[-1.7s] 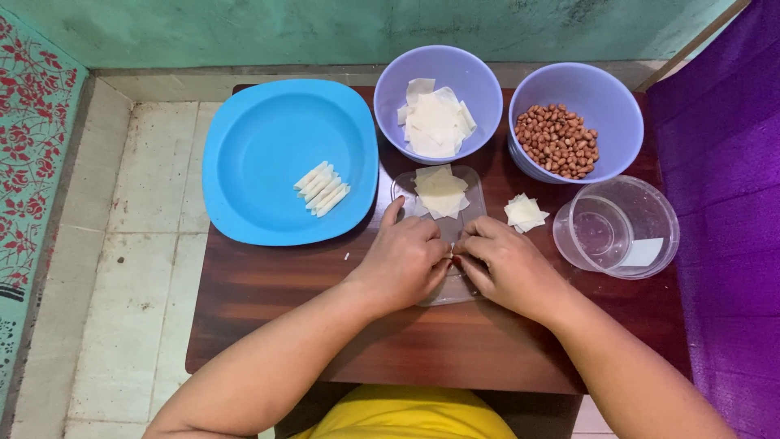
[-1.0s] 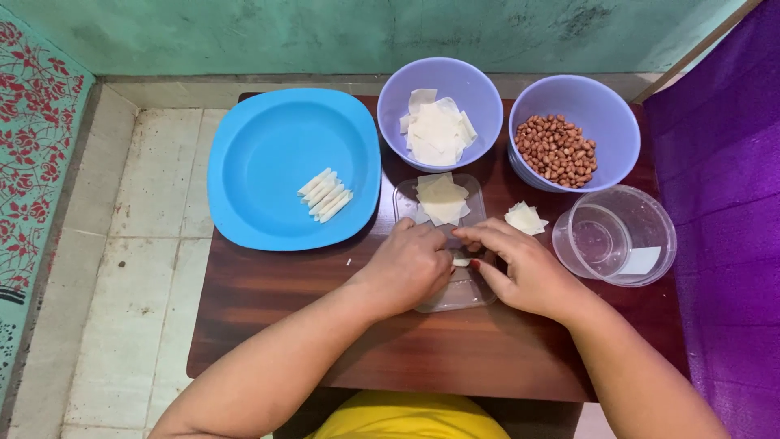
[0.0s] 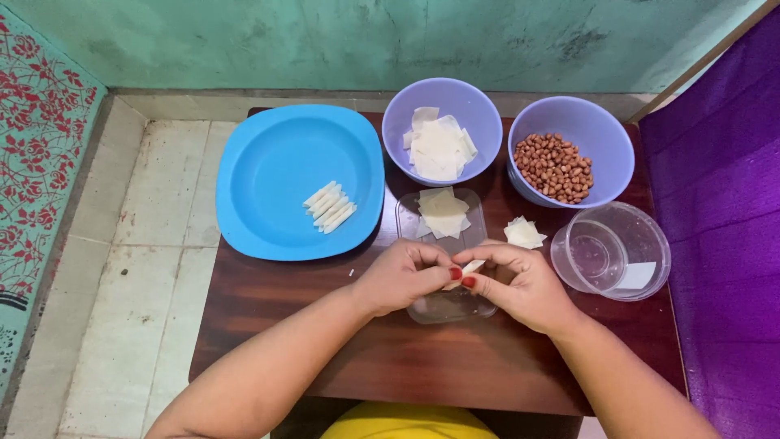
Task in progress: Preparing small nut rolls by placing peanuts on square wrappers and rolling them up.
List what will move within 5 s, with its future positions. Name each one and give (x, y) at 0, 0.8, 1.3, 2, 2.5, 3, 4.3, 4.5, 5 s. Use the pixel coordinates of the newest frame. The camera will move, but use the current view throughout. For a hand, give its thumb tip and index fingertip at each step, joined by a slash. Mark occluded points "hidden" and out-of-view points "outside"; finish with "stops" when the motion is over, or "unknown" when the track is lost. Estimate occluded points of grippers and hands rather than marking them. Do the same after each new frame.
white rolled nut wrapper: (467, 271) (467, 270) (469, 263) (450, 246) (315, 181) (315, 185) stops
left hand: (451, 280)/(457, 284) (466, 279)/(470, 272) (459, 272)/(463, 264) (444, 255)/(445, 249) (305, 187)/(310, 183) (302, 189)/(308, 194) (320, 171)/(325, 167) (376, 184)/(384, 180) (409, 208)/(429, 215)
right hand: (460, 284)/(454, 261) (466, 273)/(464, 266) (467, 268)/(461, 268) (475, 253)/(459, 256) (469, 264)/(457, 254) (468, 266)/(456, 257) (440, 289)/(435, 278) (440, 290)/(434, 281) (463, 268)/(457, 258)

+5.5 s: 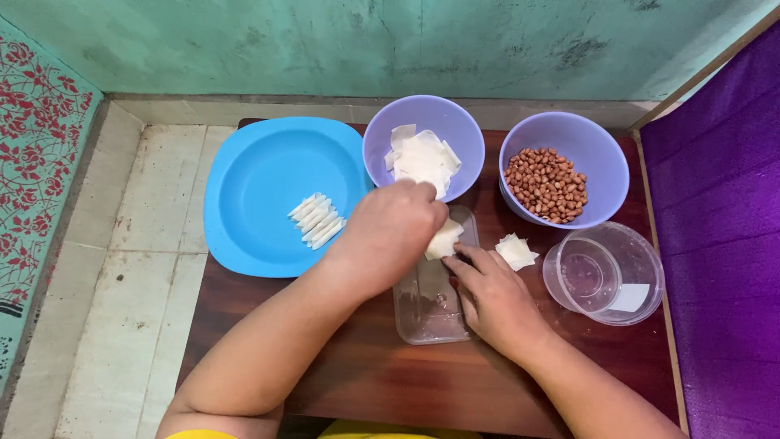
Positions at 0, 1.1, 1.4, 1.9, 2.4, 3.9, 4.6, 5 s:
white square wrapper: hidden (423, 221) (417, 255) (424, 282) (434, 295) (440, 290) stops
left hand: (422, 215)/(423, 225) (409, 223)/(413, 218) (398, 247)/(410, 245) (400, 271)/(403, 268) (407, 285)/(407, 280) (423, 295)/(417, 303) (424, 303)/(426, 294) (421, 302)/(421, 297)
right hand: (460, 282)/(447, 262) (467, 252)/(455, 250) (459, 252)/(447, 230) (464, 263)/(454, 246) (462, 289)/(446, 293) (588, 190)/(585, 164) (557, 174)/(551, 161) (576, 167)/(558, 161)

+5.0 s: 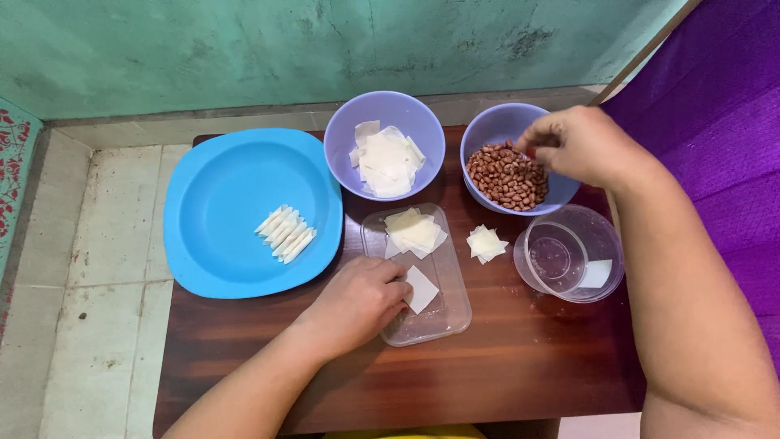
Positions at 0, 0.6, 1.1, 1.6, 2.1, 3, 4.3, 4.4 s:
peanuts: (518, 149) (524, 171) (490, 221) (447, 284) (416, 300) hidden hidden hidden
left hand: (402, 303)/(402, 299) (374, 296)/(400, 291) (391, 298)/(398, 292) (399, 296)/(409, 278) (413, 308)/(412, 297) (410, 299)/(411, 294) (410, 294)/(410, 287) (415, 293)/(412, 288)
right hand: (536, 154)/(519, 150) (532, 182)/(524, 176) (531, 179)/(522, 179) (459, 285)/(442, 284) (427, 293)/(418, 291) (428, 294)/(423, 296) stops

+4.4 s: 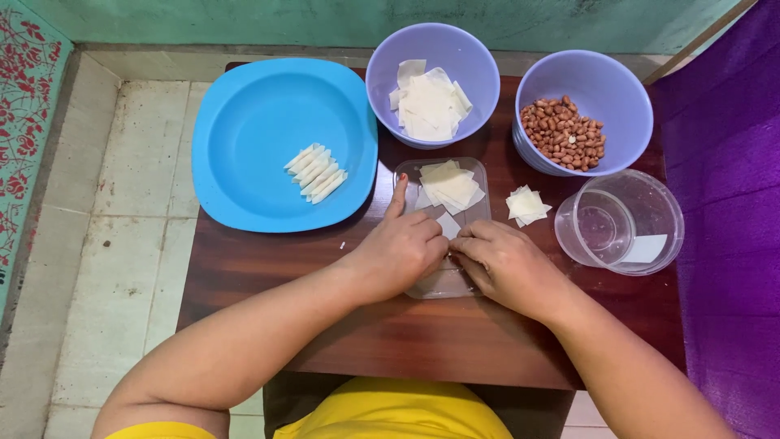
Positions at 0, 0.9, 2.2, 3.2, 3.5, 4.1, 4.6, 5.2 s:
white square wrapper: (448, 229) (451, 229) (449, 242) (453, 244) (456, 246) (452, 241) (451, 238) (458, 242)
right hand: (455, 254)/(455, 251) (457, 253)/(453, 252) (460, 247)/(458, 246) (465, 248)/(469, 253) (468, 244)/(452, 230) (459, 251)/(467, 249) (458, 245)/(465, 245) (474, 242)/(463, 232)

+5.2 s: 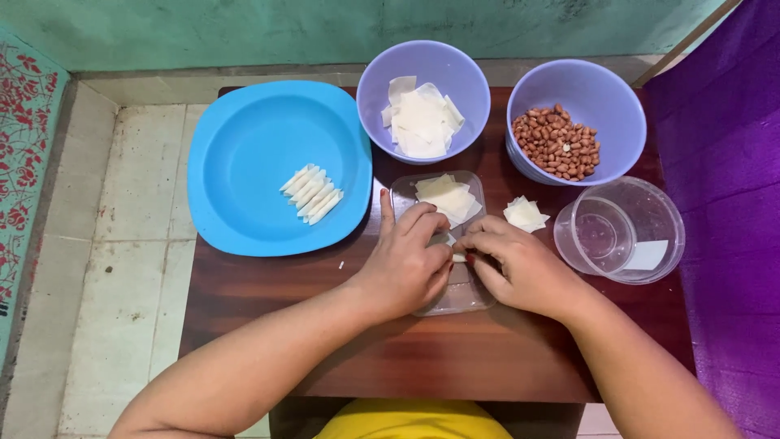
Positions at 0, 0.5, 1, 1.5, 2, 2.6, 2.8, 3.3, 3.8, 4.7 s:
right hand: (472, 258)/(461, 248) (462, 270)/(457, 252) (460, 265)/(461, 256) (464, 262)/(461, 253) (467, 263)/(458, 244) (464, 265)/(460, 249) (467, 263)/(460, 249) (469, 269)/(458, 222) (457, 258)/(457, 259) (457, 258)/(448, 244)

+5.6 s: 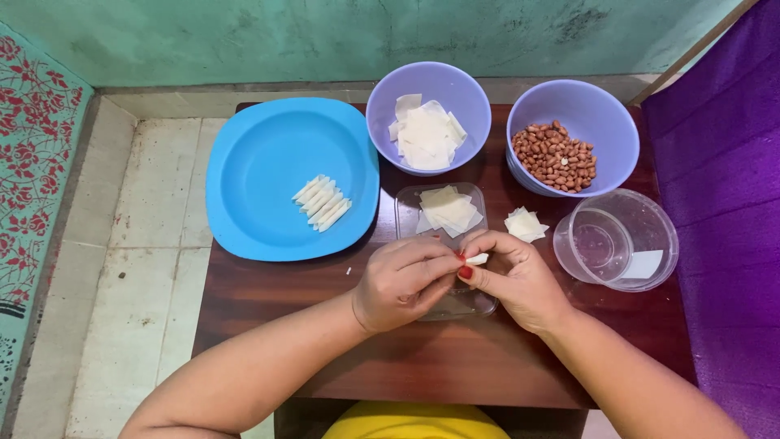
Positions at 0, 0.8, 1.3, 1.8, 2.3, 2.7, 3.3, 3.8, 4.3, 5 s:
white square wrapper: (472, 260) (448, 265) (448, 262) (449, 265) (442, 268) (447, 253) (306, 174) stops
left hand: (460, 268)/(466, 267) (445, 278)/(450, 265) (443, 273)/(450, 257) (447, 276)/(451, 258) (450, 278)/(450, 266) (435, 260)/(445, 251) (295, 181)/(300, 178) (292, 183)/(298, 181) (294, 183)/(302, 178) (296, 183)/(304, 175)

